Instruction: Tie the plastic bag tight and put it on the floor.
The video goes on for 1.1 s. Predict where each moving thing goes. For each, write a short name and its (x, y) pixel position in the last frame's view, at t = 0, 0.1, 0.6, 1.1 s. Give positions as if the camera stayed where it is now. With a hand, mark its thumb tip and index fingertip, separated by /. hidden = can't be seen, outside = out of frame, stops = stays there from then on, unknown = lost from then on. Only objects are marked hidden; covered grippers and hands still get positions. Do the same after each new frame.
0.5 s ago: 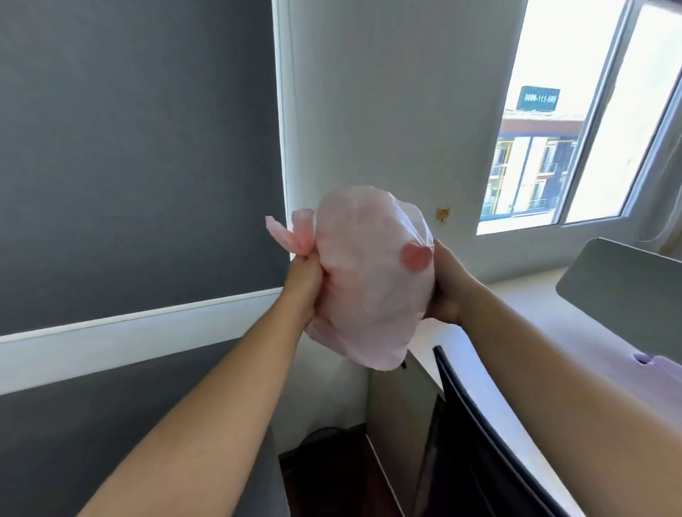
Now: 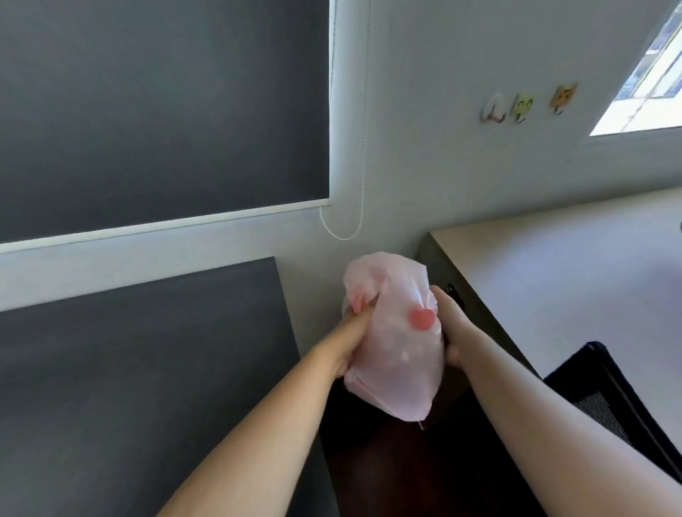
pink tied plastic bag: (395, 336) (390, 352) (365, 367) (351, 362)
left hand: (396, 291)/(379, 298) (390, 307)/(374, 317) (363, 332)/(350, 353) (361, 346)/(361, 356)
right hand: (419, 291)/(412, 314) (406, 309)/(398, 329) (372, 343)/(364, 357) (374, 345)/(366, 351)

